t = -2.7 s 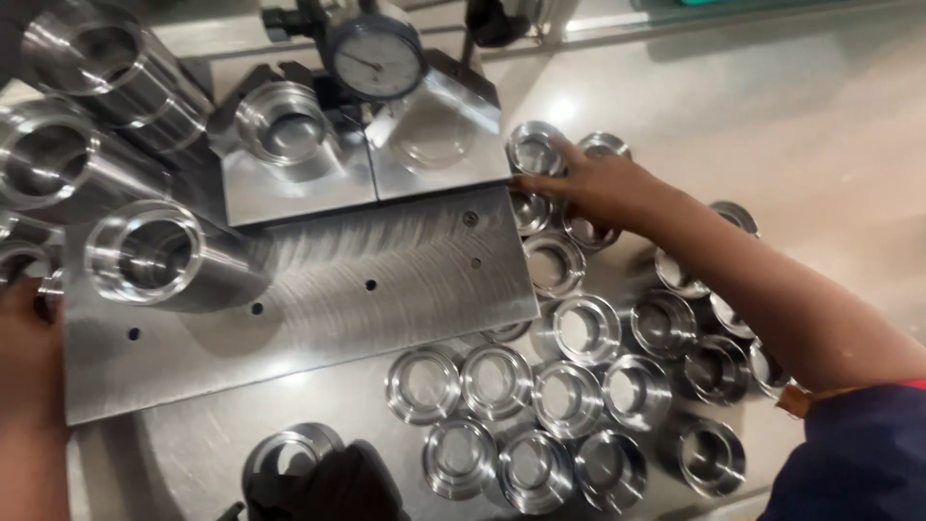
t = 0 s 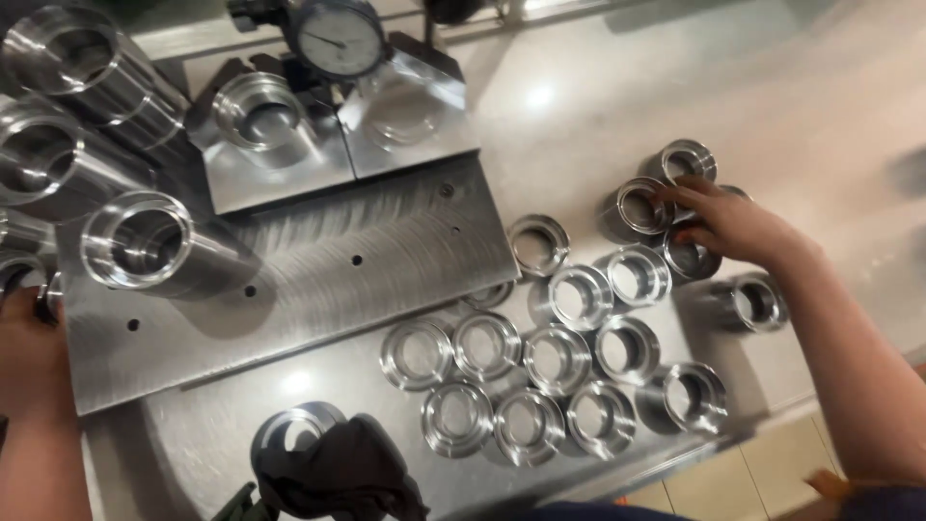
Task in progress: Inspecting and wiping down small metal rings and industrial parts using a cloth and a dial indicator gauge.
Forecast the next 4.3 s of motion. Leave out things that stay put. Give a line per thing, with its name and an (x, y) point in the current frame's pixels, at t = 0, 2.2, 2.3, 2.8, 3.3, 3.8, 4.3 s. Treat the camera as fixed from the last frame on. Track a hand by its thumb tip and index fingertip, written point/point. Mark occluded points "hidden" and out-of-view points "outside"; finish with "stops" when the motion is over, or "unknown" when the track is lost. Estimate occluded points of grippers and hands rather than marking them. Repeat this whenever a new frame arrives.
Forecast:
bunch of steel rings: (564, 275) (564, 275) (564, 275) (559, 289) (566, 296) (570, 240) (621, 185)
left hand: (61, 311)/(48, 308) (73, 341)/(58, 341) (72, 341)/(52, 341) (86, 330)/(56, 325) (88, 353)/(73, 354) (93, 328)/(68, 324) (86, 318)/(56, 322)
right hand: (688, 244)/(659, 193) (597, 331)/(582, 268) (586, 329)/(571, 271) (565, 322)/(539, 254) (567, 333)/(504, 310) (561, 296)/(523, 260) (608, 224)/(579, 201)

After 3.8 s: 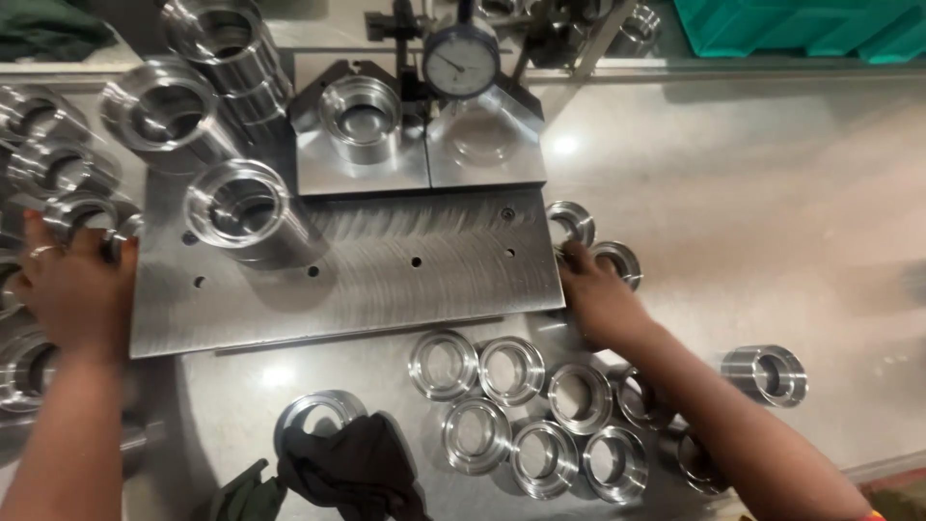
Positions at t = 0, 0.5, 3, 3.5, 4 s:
bunch of steel rings: (582, 260) (635, 218) hidden hidden hidden
bunch of steel rings: (493, 407) (493, 407) (493, 407) (470, 397) (588, 255)
left hand: (123, 258)/(99, 250) (123, 245)/(92, 245) (125, 286)/(108, 279) (97, 264)/(86, 261) (96, 259)/(84, 261)
right hand: (576, 302)/(546, 264) (625, 247)/(602, 221) (573, 465)/(550, 433) (500, 411)/(456, 419) (582, 286)/(552, 277)

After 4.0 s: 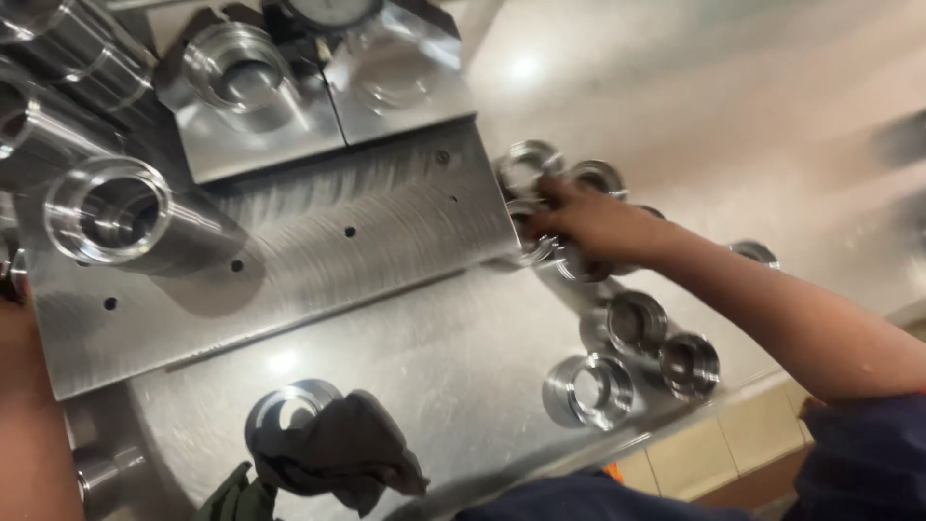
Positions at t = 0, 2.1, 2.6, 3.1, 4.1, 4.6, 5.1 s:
bunch of steel rings: (644, 318) (680, 314) (677, 337) (641, 234) outside hidden hidden
steel ring: (592, 391) (592, 391) (592, 391) (592, 391) hidden hidden (596, 337)
right hand: (561, 245)/(528, 240) (664, 309)/(664, 256) (690, 383)/(642, 347) (648, 256)/(612, 238) outside outside (601, 373)/(592, 323)

